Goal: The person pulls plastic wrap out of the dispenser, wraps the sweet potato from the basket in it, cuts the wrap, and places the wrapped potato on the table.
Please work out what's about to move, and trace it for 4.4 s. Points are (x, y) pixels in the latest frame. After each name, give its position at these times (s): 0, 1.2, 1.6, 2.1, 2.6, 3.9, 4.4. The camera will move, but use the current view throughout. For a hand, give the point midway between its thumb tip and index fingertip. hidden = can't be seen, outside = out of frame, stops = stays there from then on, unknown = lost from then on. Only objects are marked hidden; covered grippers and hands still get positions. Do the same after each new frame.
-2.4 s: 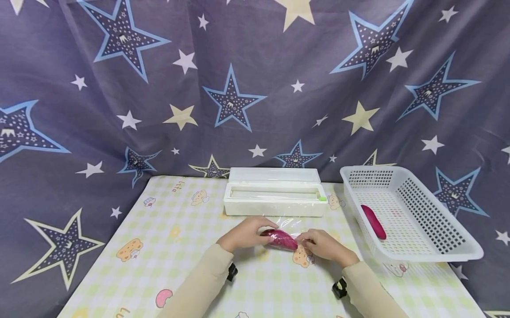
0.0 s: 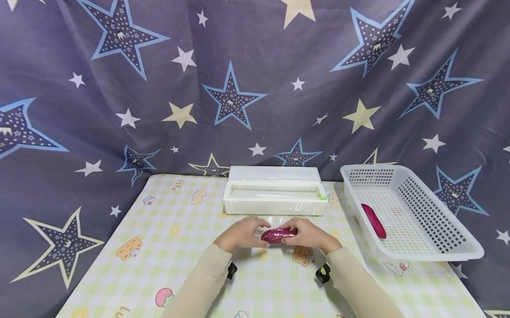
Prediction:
purple sweet potato in plastic wrap: (277, 235) (282, 226) (280, 223) (277, 223) (278, 221) stops
left hand: (263, 235) (270, 225) (270, 221) (270, 218) (268, 217) (267, 215) (261, 209)
right hand: (274, 234) (281, 226) (276, 223) (273, 223) (274, 221) (280, 215) (279, 215)

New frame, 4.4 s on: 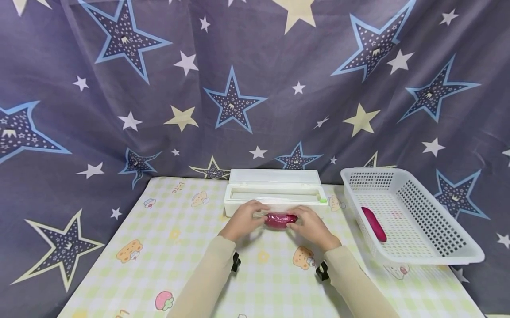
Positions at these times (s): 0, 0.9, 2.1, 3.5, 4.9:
green slide cutter: (323, 200) (323, 200) (323, 201) (315, 201) (308, 201)
left hand: (262, 212) (225, 193) (224, 193) unknown
right hand: (280, 218) (281, 217) (311, 201) (307, 201) (299, 200)

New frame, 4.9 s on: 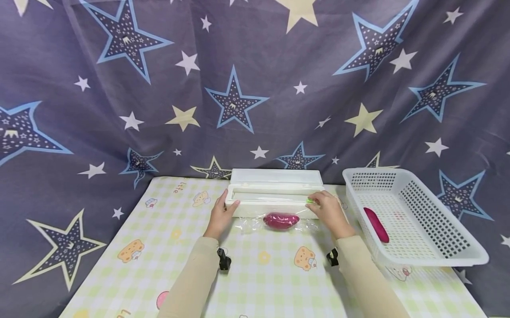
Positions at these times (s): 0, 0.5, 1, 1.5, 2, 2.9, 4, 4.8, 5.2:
green slide cutter: (309, 201) (309, 202) (307, 201) (303, 200) (301, 199) (301, 200) (280, 200) (267, 200) (261, 199)
right hand: (301, 201) (300, 201) (299, 201) (298, 201) (296, 198) (293, 199) (275, 199) (260, 199) (255, 199)

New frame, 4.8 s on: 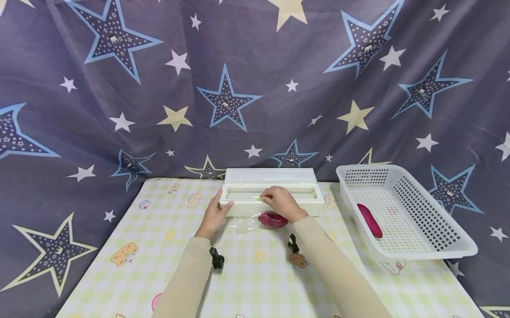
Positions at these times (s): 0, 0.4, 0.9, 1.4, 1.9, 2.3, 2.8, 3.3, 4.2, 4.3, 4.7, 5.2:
green slide cutter: (261, 199) (255, 199) (247, 199) (243, 199) (237, 198) (231, 198) (224, 199) stops
left hand: (220, 194) (220, 194) (219, 194) (220, 194) (220, 194) (220, 194) (218, 194) (219, 194) (218, 194) (219, 193) (221, 194) (248, 208)
right hand: (255, 198) (250, 198) (242, 198) (237, 198) (231, 198) (226, 198) (219, 198) (220, 192) (240, 196) (245, 196) (259, 201) (272, 210)

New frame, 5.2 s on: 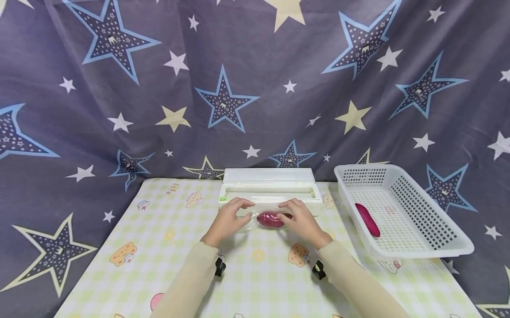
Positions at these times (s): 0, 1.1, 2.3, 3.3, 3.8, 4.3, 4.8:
purple sweet potato in plastic wrap: (273, 219) (272, 219) (272, 228) (272, 240) (271, 249) stops
left hand: (247, 209) (260, 219) (261, 225) (259, 233) (258, 241) (257, 238) (256, 235)
right hand: (271, 210) (275, 217) (276, 222) (275, 233) (275, 239) (274, 235) (271, 243)

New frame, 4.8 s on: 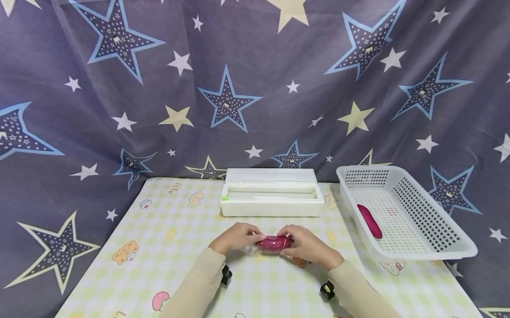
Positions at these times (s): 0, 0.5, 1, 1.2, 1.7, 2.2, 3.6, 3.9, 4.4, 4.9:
purple sweet potato in plastic wrap: (274, 244) (274, 244) (275, 241) (275, 239) (275, 236) (274, 232) (279, 238) (279, 242) stops
left hand: (257, 236) (259, 234) (263, 242) (264, 241) (264, 230) (264, 227) (266, 235) (266, 237) stops
right hand: (272, 244) (272, 243) (273, 241) (273, 238) (276, 229) (270, 229) (271, 234) stops

